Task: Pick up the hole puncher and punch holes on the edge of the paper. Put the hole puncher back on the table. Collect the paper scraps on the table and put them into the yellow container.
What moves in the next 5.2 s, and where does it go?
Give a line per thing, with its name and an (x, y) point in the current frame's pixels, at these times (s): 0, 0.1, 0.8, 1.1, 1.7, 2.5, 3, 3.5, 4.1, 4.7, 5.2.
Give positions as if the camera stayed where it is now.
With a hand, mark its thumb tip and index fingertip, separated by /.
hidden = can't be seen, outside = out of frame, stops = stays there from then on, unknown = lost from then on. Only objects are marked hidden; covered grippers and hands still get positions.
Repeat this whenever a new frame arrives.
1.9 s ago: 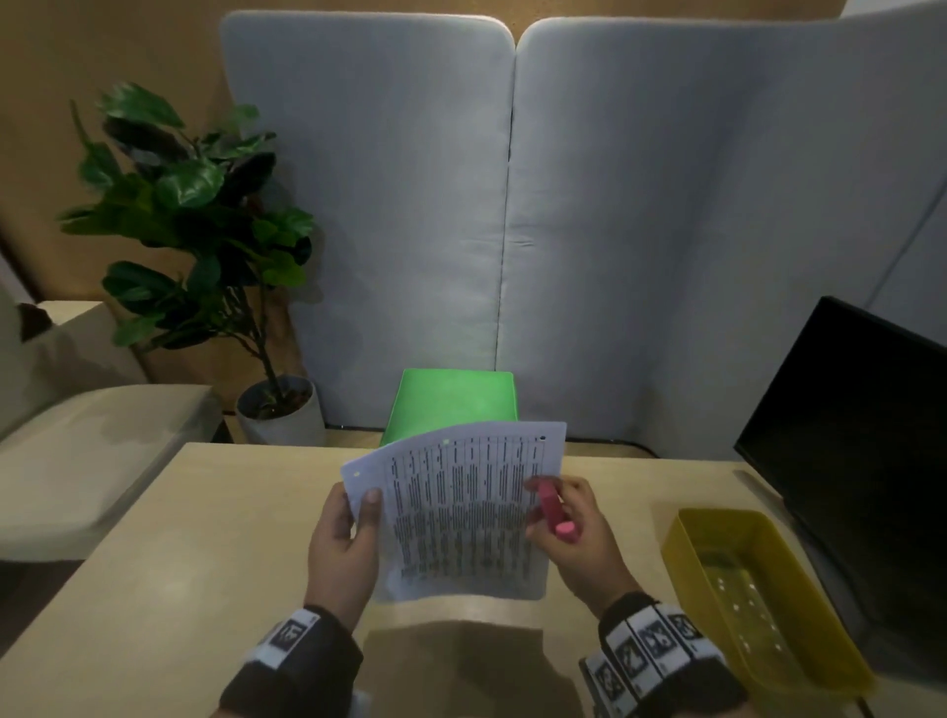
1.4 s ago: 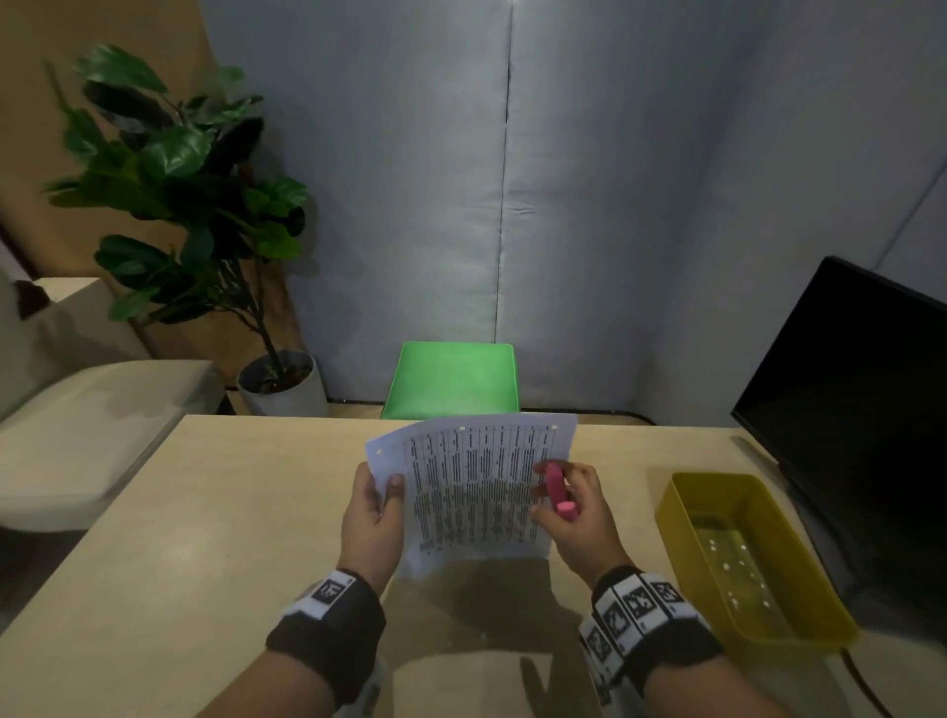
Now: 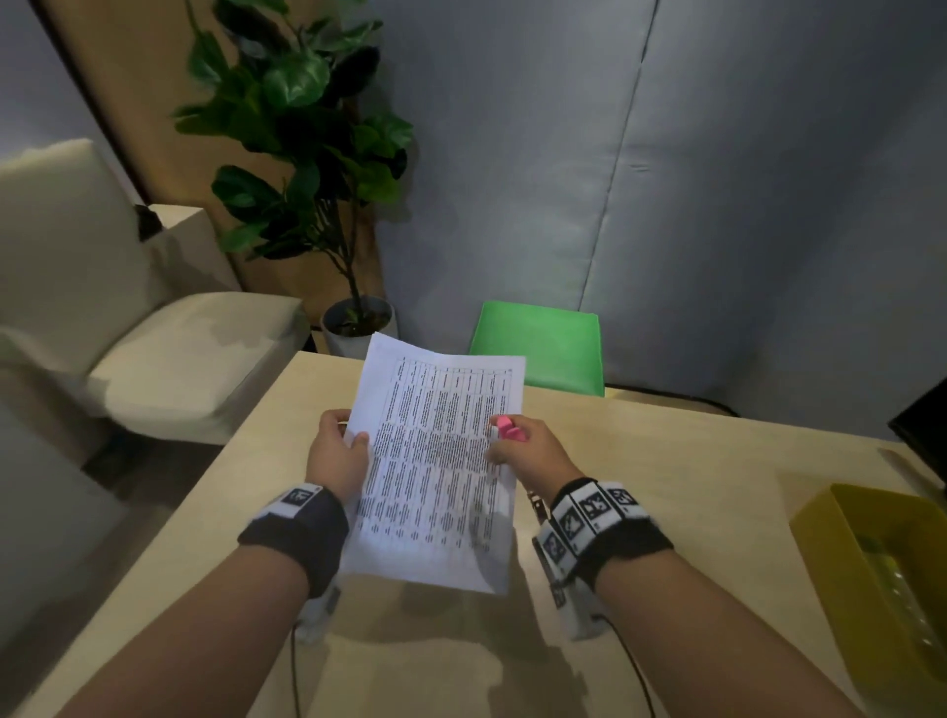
printed paper sheet: (435, 462) (414, 463) (377, 479) stops
pink-handled hole puncher: (512, 434) (489, 435) (439, 449) (437, 452) (373, 536) (318, 656) (317, 656) (312, 644) stops
left hand: (358, 432)/(352, 417) (342, 432)/(337, 417) (319, 448)/(318, 435) (320, 455)/(314, 444) (358, 467)/(362, 480) (320, 600)/(309, 595) (328, 594)/(311, 591) (499, 556)/(504, 558) (610, 620)/(609, 614) (612, 617)/(609, 615) (606, 602)/(599, 602)
right hand: (480, 451)/(485, 421) (457, 454)/(464, 425) (416, 465)/(422, 454) (416, 472)/(426, 462) (340, 555)/(376, 505) (345, 619)/(345, 598) (349, 609)/(352, 589) (553, 569)/(553, 564) (743, 693)/(739, 674) (741, 686)/(732, 687) (776, 690)/(761, 686)

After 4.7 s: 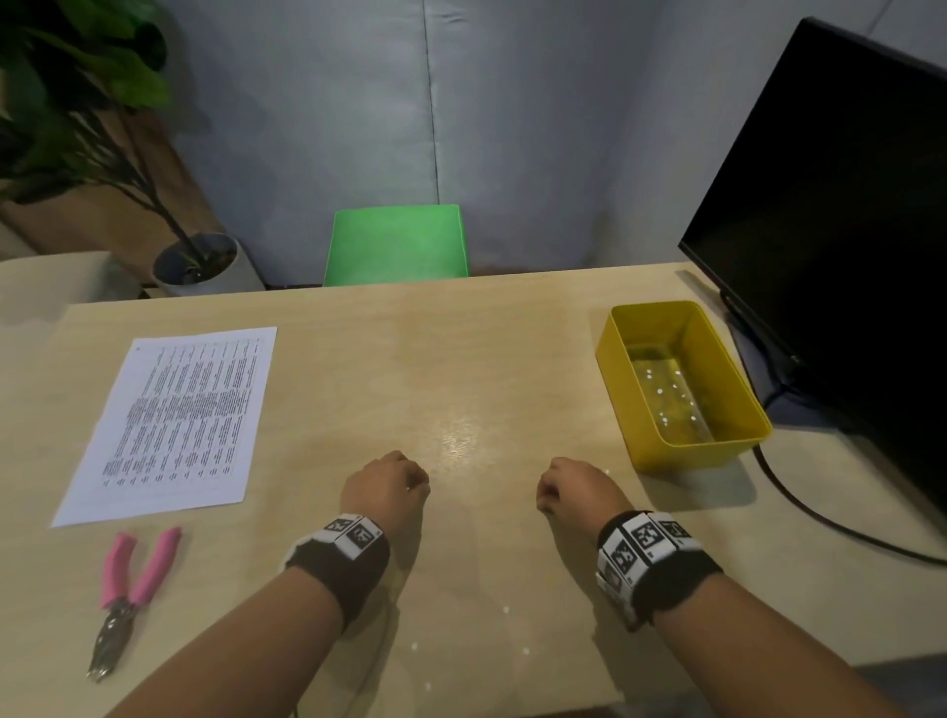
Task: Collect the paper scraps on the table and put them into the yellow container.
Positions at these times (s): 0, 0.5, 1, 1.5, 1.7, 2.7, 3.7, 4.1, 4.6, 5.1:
left hand: (427, 475)/(430, 475) (425, 465)/(423, 467) (444, 453)/(444, 455) (450, 458)/(448, 460) (451, 453)/(452, 457) (463, 454)/(466, 459) (491, 420)/(490, 429) (484, 432)/(487, 440) (493, 423)/(494, 431) (503, 427)/(505, 435)
right hand: (543, 496)/(539, 499) (569, 490)/(559, 491) (541, 499)/(541, 498) (539, 491)/(544, 496) (549, 489)/(551, 493) (542, 496)/(543, 501) (542, 507)/(541, 499) (543, 502)/(546, 504) (567, 491)/(562, 490) (582, 469)/(584, 466)

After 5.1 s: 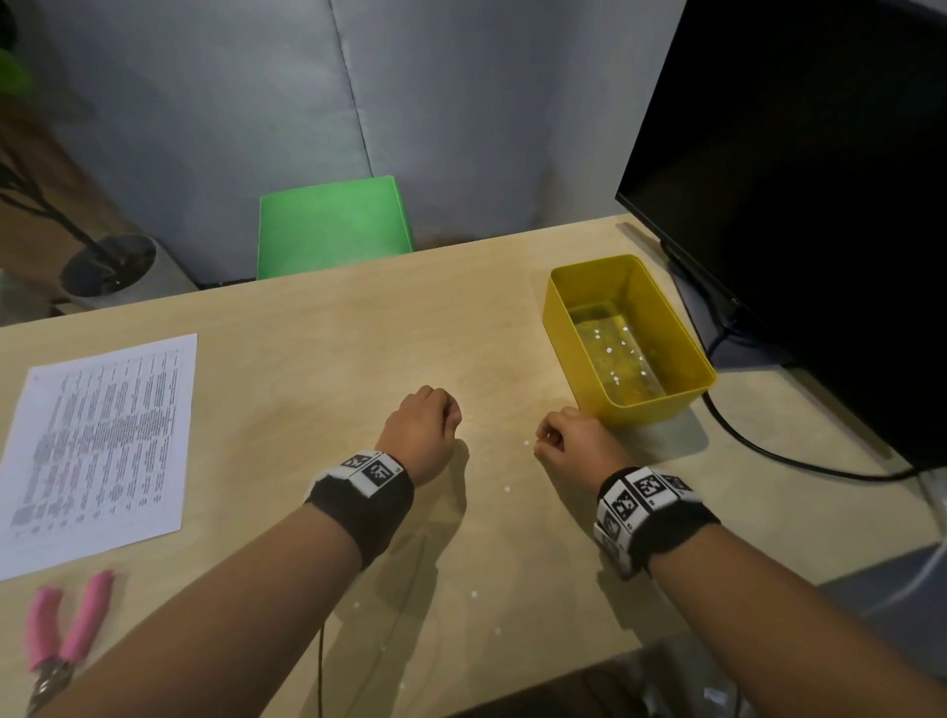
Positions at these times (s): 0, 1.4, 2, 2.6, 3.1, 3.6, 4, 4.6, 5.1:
left hand: (450, 411)/(454, 419) (517, 352)/(519, 356) (601, 326)/(616, 330) (551, 358)/(556, 357) (501, 440)/(506, 438) (493, 468)/(490, 462) (507, 483)/(502, 480) (511, 478)/(504, 477) (507, 468)/(501, 466)
right hand: (537, 442)/(539, 438) (565, 349)/(565, 357) (656, 333)/(643, 334) (586, 363)/(580, 360) (572, 443)/(567, 444) (560, 448)/(558, 449) (560, 443)/(556, 449) (558, 447)/(560, 443) (562, 429)/(559, 432)

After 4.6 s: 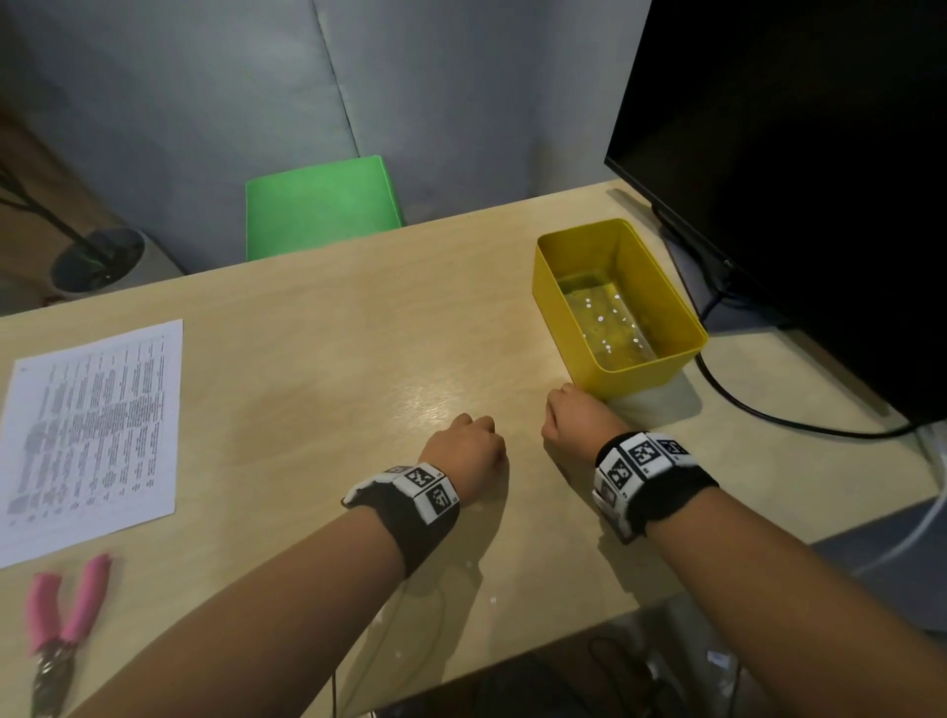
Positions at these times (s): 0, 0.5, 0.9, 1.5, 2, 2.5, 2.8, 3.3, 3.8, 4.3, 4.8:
right hand: (550, 417)/(553, 413) (553, 398)/(550, 401) (546, 420)/(546, 420) (550, 424)/(552, 427) (570, 429)/(571, 431) (551, 427)/(549, 424) (551, 424)/(547, 426) (555, 428)/(555, 430) (562, 425)/(563, 428) (552, 426)/(553, 429) (578, 432)/(570, 429)

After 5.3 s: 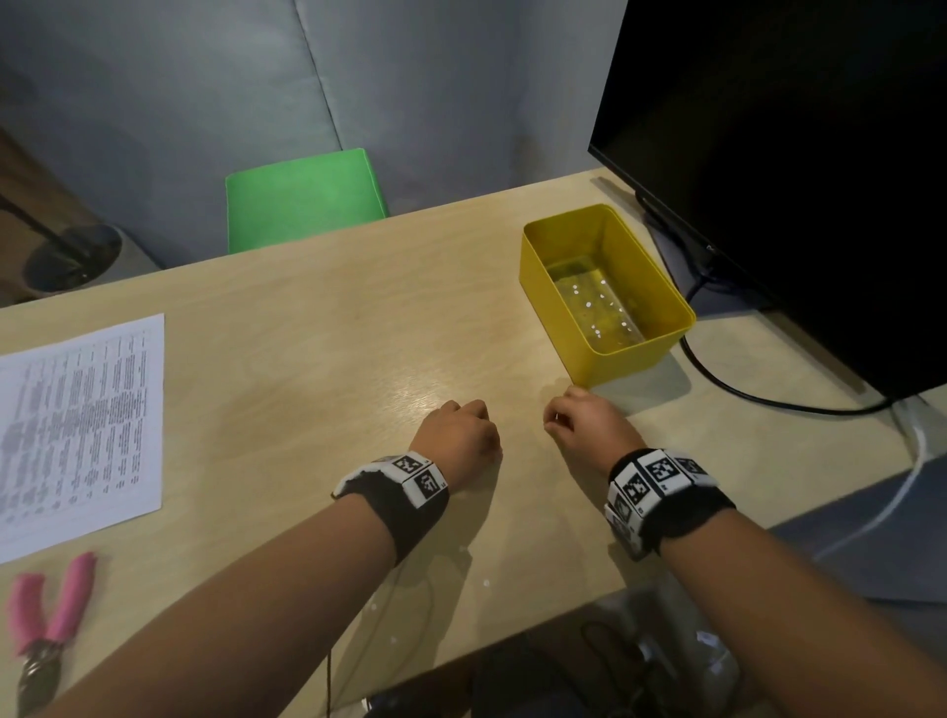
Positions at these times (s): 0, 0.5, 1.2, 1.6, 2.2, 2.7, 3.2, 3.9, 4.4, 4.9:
left hand: (500, 438)/(498, 440) (492, 439)/(486, 432) (498, 448)/(494, 445) (491, 458)/(495, 457) (492, 423)/(486, 426) (532, 337)/(538, 339) (582, 282)/(592, 280) (603, 276)/(590, 278) (486, 390)/(495, 384) (352, 519)/(383, 503)
right hand: (547, 419)/(546, 418) (549, 416)/(550, 419) (544, 425)/(541, 424) (541, 433)/(540, 430) (555, 419)/(562, 419) (559, 350)/(551, 352) (638, 288)/(641, 289) (633, 287)/(631, 282) (505, 429)/(499, 423) (478, 564)/(453, 550)

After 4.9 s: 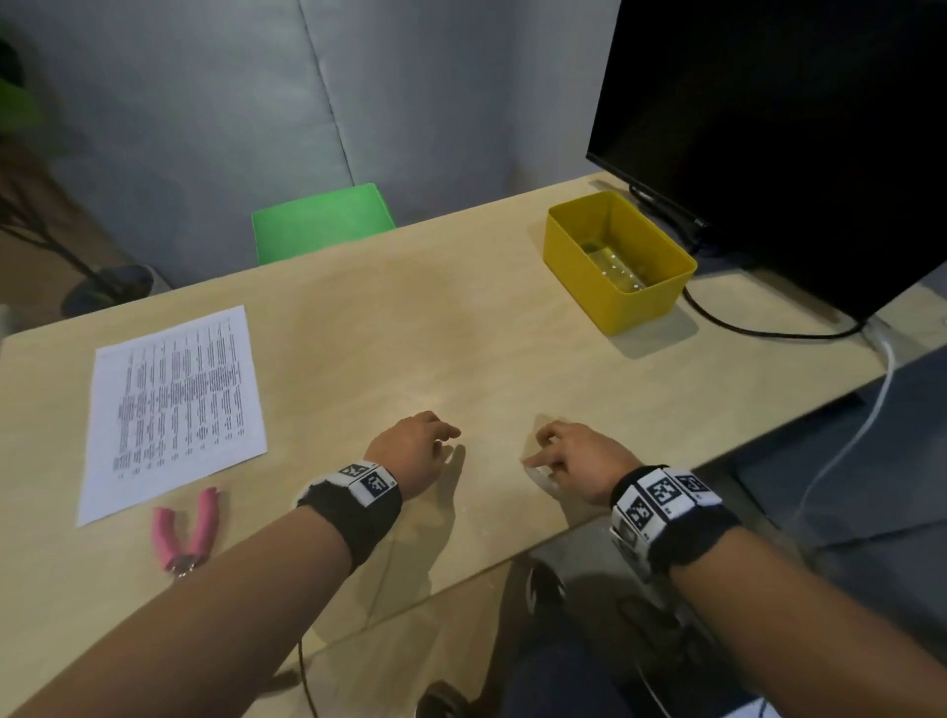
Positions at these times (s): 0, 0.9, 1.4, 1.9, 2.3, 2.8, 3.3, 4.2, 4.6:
left hand: (440, 437)/(460, 429) (435, 479)/(442, 476) (428, 479)/(451, 477) (421, 489)/(433, 507) (431, 471)/(444, 470) (430, 459)/(435, 452) (428, 447)/(429, 450) (499, 335)/(504, 337) (605, 236)/(604, 241)
right hand: (548, 466)/(524, 462) (541, 461)/(527, 460) (546, 448)/(526, 451) (530, 453)/(520, 447) (515, 445)/(514, 434) (520, 435)/(515, 439) (522, 431)/(514, 431) (533, 334)/(530, 338) (647, 235)/(654, 237)

